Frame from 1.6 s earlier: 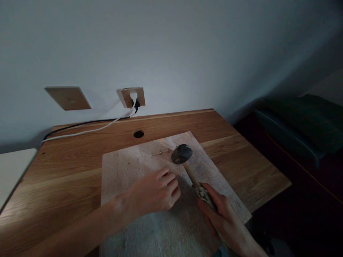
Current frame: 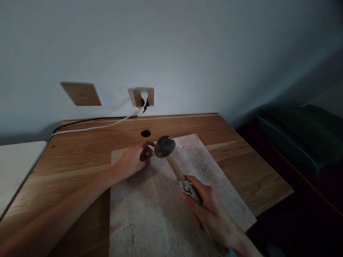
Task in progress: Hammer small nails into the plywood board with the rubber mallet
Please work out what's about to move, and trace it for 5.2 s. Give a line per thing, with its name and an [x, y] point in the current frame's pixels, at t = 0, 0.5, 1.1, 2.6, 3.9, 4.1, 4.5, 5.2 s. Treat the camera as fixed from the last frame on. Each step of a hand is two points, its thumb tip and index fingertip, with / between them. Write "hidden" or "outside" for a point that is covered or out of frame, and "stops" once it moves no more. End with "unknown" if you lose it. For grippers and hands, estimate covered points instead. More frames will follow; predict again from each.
rubber mallet with pale wooden handle: [176, 168] [170, 170] [169, 171] [204, 179] [170, 173] [163, 172] [164, 172] [176, 172]
left hand: [149, 157]/[154, 148] [146, 158]/[154, 147] [146, 157]/[154, 147] [143, 155]/[145, 156] [141, 157]/[147, 151] [138, 158]/[145, 150] [139, 158]/[144, 151] [142, 158]/[148, 148]
right hand: [179, 191]/[175, 185] [176, 195]/[171, 188] [175, 196]/[171, 187] [207, 199]/[201, 192] [176, 197]/[172, 185] [169, 195]/[164, 188] [169, 196]/[165, 185] [181, 196]/[177, 186]

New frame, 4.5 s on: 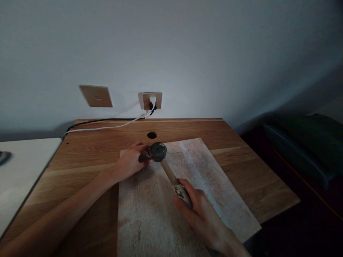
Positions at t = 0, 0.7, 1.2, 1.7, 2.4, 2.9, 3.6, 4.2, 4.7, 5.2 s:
rubber mallet with pale wooden handle: [170, 173] [181, 173] [203, 181] [203, 180] [197, 180] [163, 173] [161, 175] [217, 195] [207, 196] [269, 172]
plywood board: [178, 198] [178, 198] [178, 198] [178, 198] [178, 198] [178, 198] [178, 198] [178, 198] [178, 198] [199, 188]
small silver nail: hidden hidden [195, 188] [144, 157] [144, 160] [142, 162] [143, 161] stops
left hand: [146, 158]/[151, 152] [149, 159]/[154, 149] [196, 194]/[194, 190] [143, 157]/[144, 158] [143, 160]/[144, 161] [137, 161]/[141, 154] [136, 162]/[142, 151] [142, 161]/[145, 152] [141, 157]/[141, 149] [162, 153]/[160, 144]
right hand: [175, 196]/[171, 185] [186, 197]/[182, 188] [206, 202]/[202, 198] [207, 199]/[202, 196] [203, 200]/[196, 193] [169, 196]/[165, 194] [169, 200]/[163, 193] [218, 213]/[202, 208] [199, 230]/[191, 216] [234, 210]/[237, 195]

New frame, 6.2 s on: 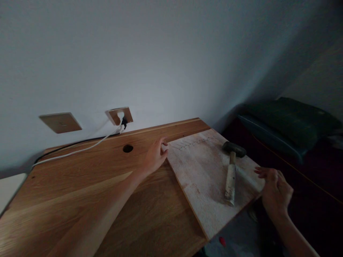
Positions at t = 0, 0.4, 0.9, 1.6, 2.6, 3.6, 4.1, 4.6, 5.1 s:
left hand: [170, 149]/[168, 139] [148, 136]/[158, 145] [164, 158]/[161, 151] [168, 160]/[168, 155] [207, 214]/[207, 194] [203, 214]/[212, 191] [202, 219]/[218, 202] [188, 184]/[187, 185] [187, 189]/[196, 182]
right hand: [269, 168]/[258, 177] [213, 188]/[205, 179] [227, 170]/[198, 164] [224, 170]/[202, 163] [241, 172]/[218, 160] [246, 173]/[221, 159] [240, 173]/[215, 160] [238, 173]/[214, 160] [238, 176]/[214, 162]

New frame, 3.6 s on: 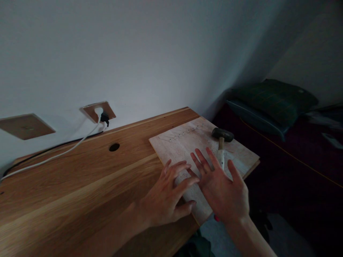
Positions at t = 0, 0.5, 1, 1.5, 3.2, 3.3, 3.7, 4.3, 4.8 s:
plywood board: [201, 158] [201, 158] [201, 158] [201, 158] [198, 164] [191, 169] [143, 195] [122, 208] [122, 208]
small silver nail: hidden hidden hidden hidden hidden hidden [112, 166] [92, 174] hidden
left hand: [193, 204]/[200, 180] [193, 209]/[206, 190] [177, 176]/[174, 177] [176, 181]/[184, 173] [150, 143]/[150, 138] [144, 144]/[145, 140] [96, 156]/[97, 159] [92, 177]/[93, 173] [92, 177]/[99, 176]
right hand: [232, 158]/[207, 147] [225, 159]/[202, 149] [223, 159]/[201, 149] [224, 162]/[201, 151] unknown

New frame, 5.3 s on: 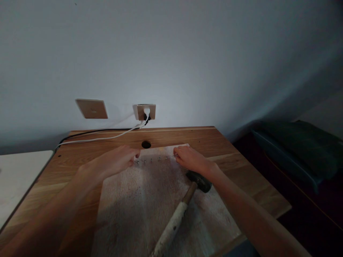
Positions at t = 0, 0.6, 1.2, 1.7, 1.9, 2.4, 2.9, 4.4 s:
left hand: [131, 162]/[135, 164] [134, 161]/[136, 164] [140, 158]/[140, 163] [140, 160]/[143, 164] [142, 160]/[142, 163] [142, 159]/[144, 163] [146, 159]/[146, 162] [121, 244]/[121, 224]
right hand: [174, 160]/[175, 156] [173, 155]/[172, 158] [167, 158]/[165, 159] [159, 158]/[160, 162] [159, 156]/[157, 161] [152, 158]/[152, 162] [153, 158]/[148, 162] [222, 203]/[215, 193]

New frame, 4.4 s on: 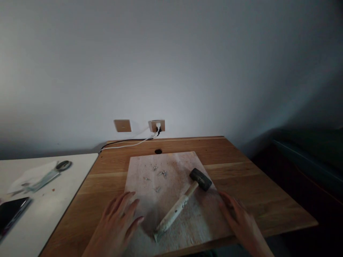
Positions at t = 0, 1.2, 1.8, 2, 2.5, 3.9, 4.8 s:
rubber mallet with pale wooden handle: [186, 196] [186, 196] [186, 196] [186, 196] [202, 202] [219, 199] [221, 199]
plywood board: [170, 196] [127, 200] [176, 200] [184, 200] [181, 198] stops
left hand: [138, 216]/[139, 204] [66, 230]/[82, 214] [129, 209]/[130, 203] [141, 199]/[142, 194] [170, 189]/[176, 179] [182, 169]/[186, 170] [197, 162]/[200, 163]
right hand: [222, 202]/[218, 195] [178, 213]/[172, 204] [229, 206]/[224, 200] [239, 210]/[235, 203] [201, 208]/[194, 199] [224, 213]/[219, 196] [224, 212]/[220, 196]

